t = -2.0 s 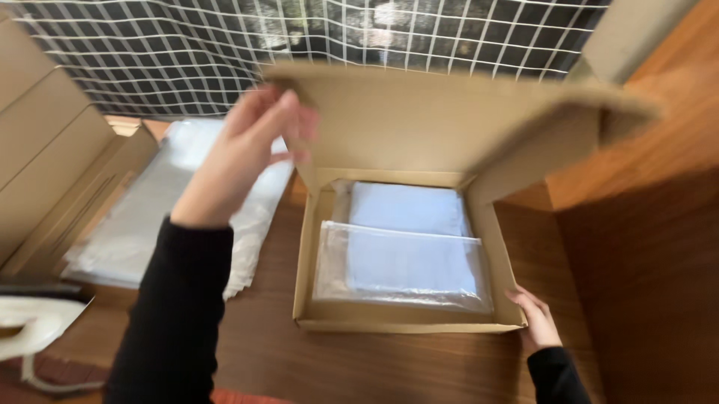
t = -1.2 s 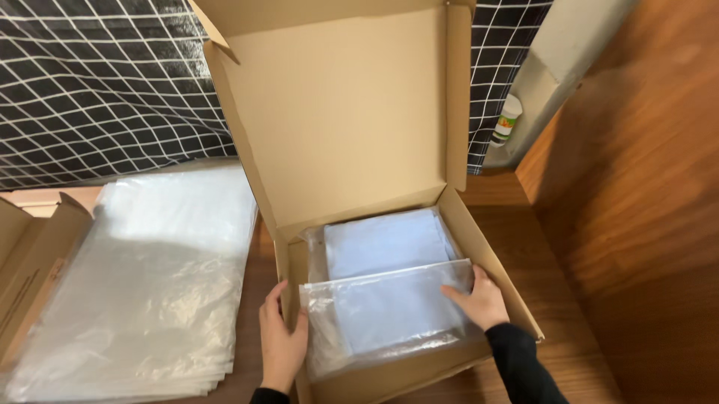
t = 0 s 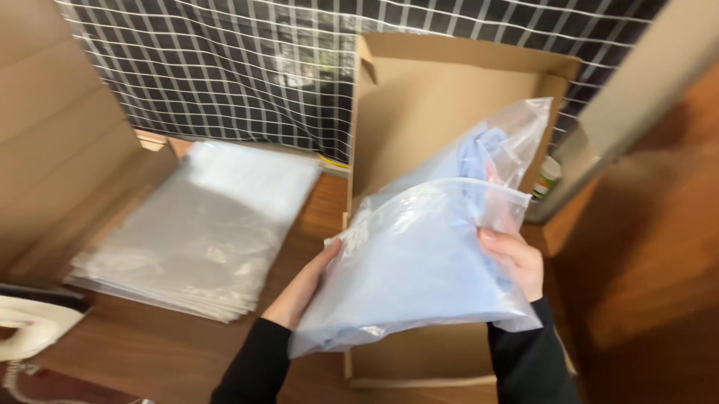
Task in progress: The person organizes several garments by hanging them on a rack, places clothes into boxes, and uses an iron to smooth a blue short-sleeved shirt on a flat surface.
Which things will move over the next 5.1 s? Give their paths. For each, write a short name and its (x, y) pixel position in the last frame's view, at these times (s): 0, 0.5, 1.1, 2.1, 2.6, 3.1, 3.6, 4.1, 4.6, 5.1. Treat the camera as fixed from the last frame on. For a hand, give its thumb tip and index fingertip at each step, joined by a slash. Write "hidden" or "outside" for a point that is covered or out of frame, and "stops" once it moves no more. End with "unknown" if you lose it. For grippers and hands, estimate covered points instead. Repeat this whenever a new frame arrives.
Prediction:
clear plastic zip bag: (427, 247) (237, 227) (231, 172) (216, 217) (205, 217) (218, 221) (217, 220) (213, 224) (214, 220) (216, 219)
light blue short-sleeved shirt: (416, 247) (223, 223) (229, 165) (228, 180) stops
left hand: (340, 241)/(353, 247) (194, 245)/(192, 236) (195, 160)/(184, 153) (132, 263)/(126, 259) (109, 261)/(123, 256) (120, 259)/(133, 258) (120, 250)/(133, 248) (108, 256)/(117, 246) (145, 262)/(143, 262) (173, 276)/(168, 280)
right hand: (472, 232)/(474, 184) (300, 250)/(308, 207) (272, 198)/(283, 199) (191, 249)/(197, 259) (141, 257)/(157, 270) (114, 250)/(128, 267) (154, 248)/(153, 264) (258, 283)/(258, 294) (238, 285)/(258, 264) (204, 286)/(211, 282)

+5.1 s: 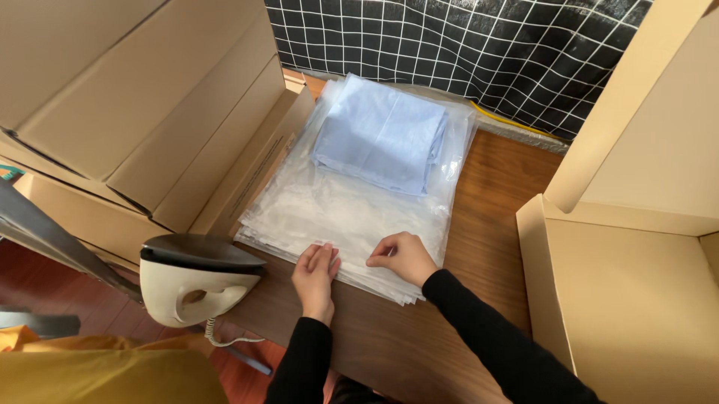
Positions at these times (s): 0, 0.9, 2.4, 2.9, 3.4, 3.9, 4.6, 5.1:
clear plastic zip bag: (365, 185) (370, 181) (377, 164) (378, 174) (382, 173) (400, 135) (400, 135) (389, 137)
light blue short-sleeved shirt: (382, 135) (382, 134) (384, 224) (344, 310) outside (400, 243) (377, 187) (377, 187)
left hand: (326, 247)/(315, 247) (388, 185)/(378, 193) (368, 272)/(370, 274) (317, 374)/(316, 358) outside (350, 231)/(352, 215) (371, 137)/(364, 105) (365, 111)/(357, 89)
right hand: (364, 265)/(368, 260) (370, 233)/(371, 225) (409, 133)/(424, 113) (409, 135)/(425, 115) (410, 147)/(405, 138) (426, 182)/(410, 208) (445, 155)/(450, 143) (432, 142)/(451, 122)

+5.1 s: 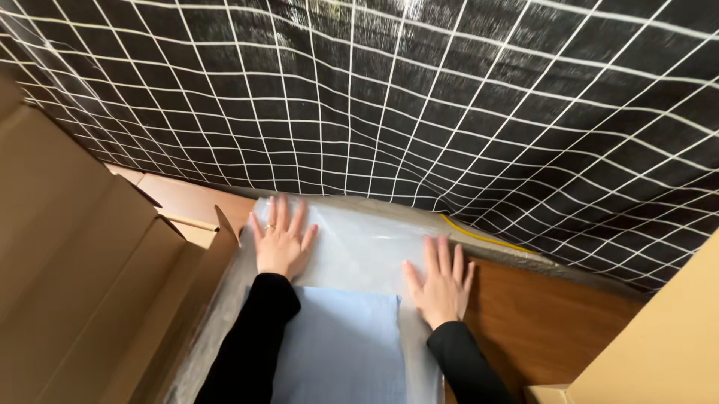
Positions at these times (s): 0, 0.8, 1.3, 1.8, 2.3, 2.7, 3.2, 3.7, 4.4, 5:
clear plastic zip bag: (348, 275) (338, 374) outside outside outside outside outside stops
light blue short-sleeved shirt: (343, 348) (343, 348) (343, 348) (343, 348) (343, 348) (343, 348) (327, 363) outside outside outside
left hand: (313, 227)/(301, 198) outside/(375, 384) outside outside outside outside outside outside outside unknown
right hand: (404, 267)/(424, 238) outside/(455, 378) outside outside outside outside outside/(384, 368) outside outside outside

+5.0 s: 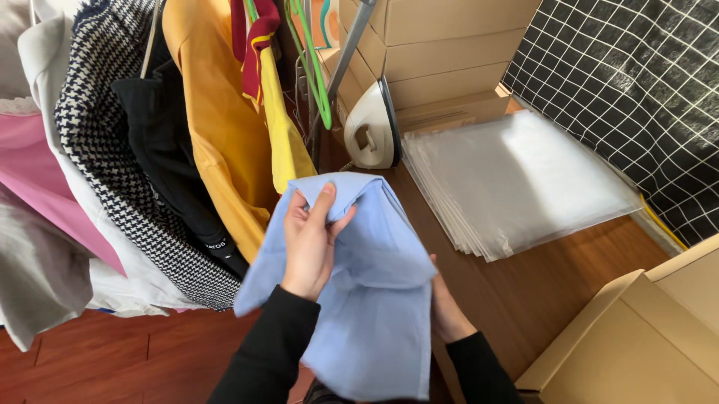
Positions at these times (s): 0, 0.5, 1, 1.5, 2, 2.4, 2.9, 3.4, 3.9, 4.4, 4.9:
light blue short-sleeved shirt: (359, 281) (362, 213) (343, 245) (338, 270) (328, 264) (297, 251) (238, 237) (255, 266) (272, 296) (255, 317) (269, 323)
green plastic hanger: (312, 62) (312, 62) (312, 62) (312, 62) (312, 62) (312, 62) (318, 21) (392, 186) (374, 259) (343, 265) (364, 248)
left hand: (326, 190)/(321, 194) (321, 169)/(317, 174) (342, 199)/(337, 180) (290, 282)/(282, 263) (264, 253)/(258, 238) (232, 221)/(246, 211) (214, 212)/(232, 196) (213, 246)/(219, 221) (222, 247)/(229, 220) (245, 267)/(256, 237) (261, 271)/(256, 225)
right hand: (411, 243)/(385, 223) (373, 259)/(388, 246) (360, 229)/(348, 228) (362, 206)/(346, 210) (387, 205)/(369, 207) (379, 108)/(376, 122) (323, 76)/(310, 56) (428, 243)/(414, 211) (444, 313)/(416, 287) (404, 317)/(379, 299) (395, 306)/(382, 301)

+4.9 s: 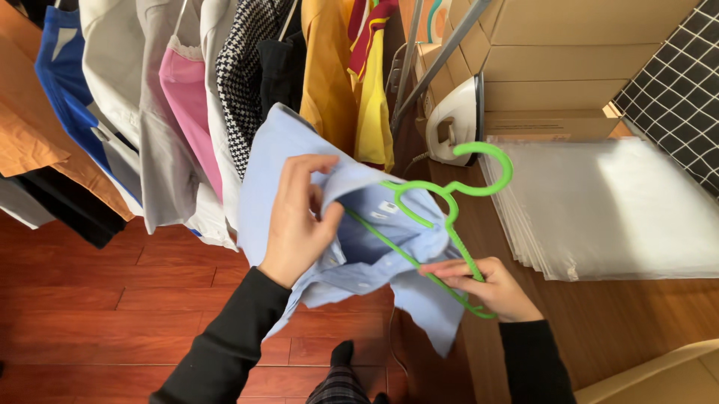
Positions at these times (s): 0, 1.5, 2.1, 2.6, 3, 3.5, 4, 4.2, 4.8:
light blue short-sleeved shirt: (343, 230) (359, 262) (347, 245) (370, 244) (363, 249) (443, 290) (469, 267) (446, 221) (395, 80)
green plastic hanger: (421, 222) (367, 201) (364, 190) (430, 185) (442, 188) (490, 226) (515, 183) (479, 129) outside
left hand: (332, 212)/(339, 171) (303, 220)/(293, 218) (306, 204)/(296, 202) (300, 206)/(284, 193) (270, 196)/(257, 182) (374, 222)/(377, 204) (408, 162)/(382, 156) (420, 123)/(423, 121) (350, 65)/(346, 7)
right hand: (437, 284)/(426, 276) (475, 219)/(486, 215) (447, 245)/(448, 225) (481, 216)/(478, 200) (497, 227)/(493, 210) (545, 284)/(537, 275) (540, 252)/(543, 241) (486, 201)/(494, 192) (423, 34)/(433, 30)

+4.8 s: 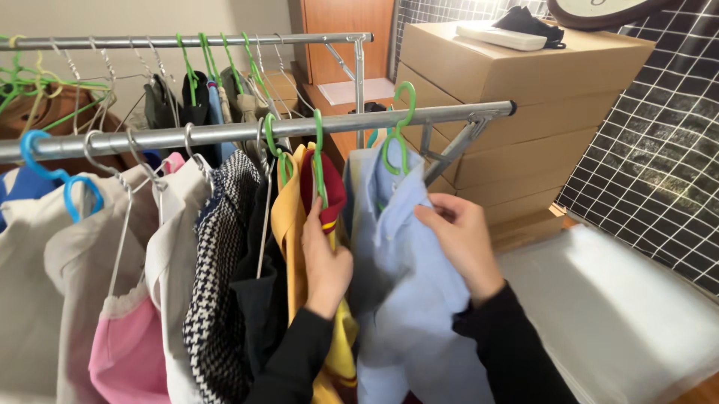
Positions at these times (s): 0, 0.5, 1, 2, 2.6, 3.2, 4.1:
light blue short-sleeved shirt: (404, 281) (427, 281) (427, 281) (427, 281) (427, 281) (427, 281) hidden
left hand: (335, 254)/(317, 198) (412, 247)/(401, 196) (628, 324)/(645, 305) outside outside outside outside
right hand: (411, 216)/(415, 206) (479, 241)/(474, 233) outside outside unknown

